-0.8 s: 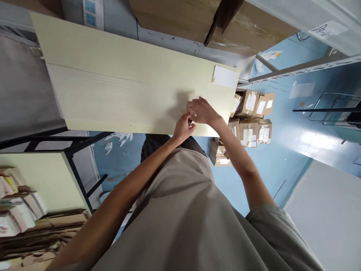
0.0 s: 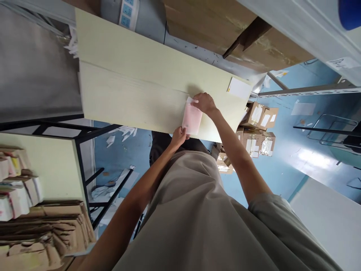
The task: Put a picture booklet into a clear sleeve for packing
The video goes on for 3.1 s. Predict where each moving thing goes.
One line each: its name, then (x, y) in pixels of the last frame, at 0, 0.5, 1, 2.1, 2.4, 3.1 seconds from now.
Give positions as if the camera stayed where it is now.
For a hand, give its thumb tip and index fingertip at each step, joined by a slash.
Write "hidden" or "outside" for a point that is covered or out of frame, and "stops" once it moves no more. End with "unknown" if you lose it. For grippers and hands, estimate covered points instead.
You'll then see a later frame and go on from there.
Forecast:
black and yellow utility knife: hidden hidden outside (244, 22) (210, 114) (191, 109)
left hand: (186, 127)/(187, 130) (188, 127)/(188, 133) (221, 91)/(214, 97) (200, 73)/(198, 75) (185, 119)/(184, 118) (180, 112)/(186, 104)
right hand: (190, 103)/(192, 100) (201, 103)/(198, 99) (225, 78)/(220, 74) (240, 46)/(246, 11) (207, 117)/(210, 105) (189, 115)/(193, 102)

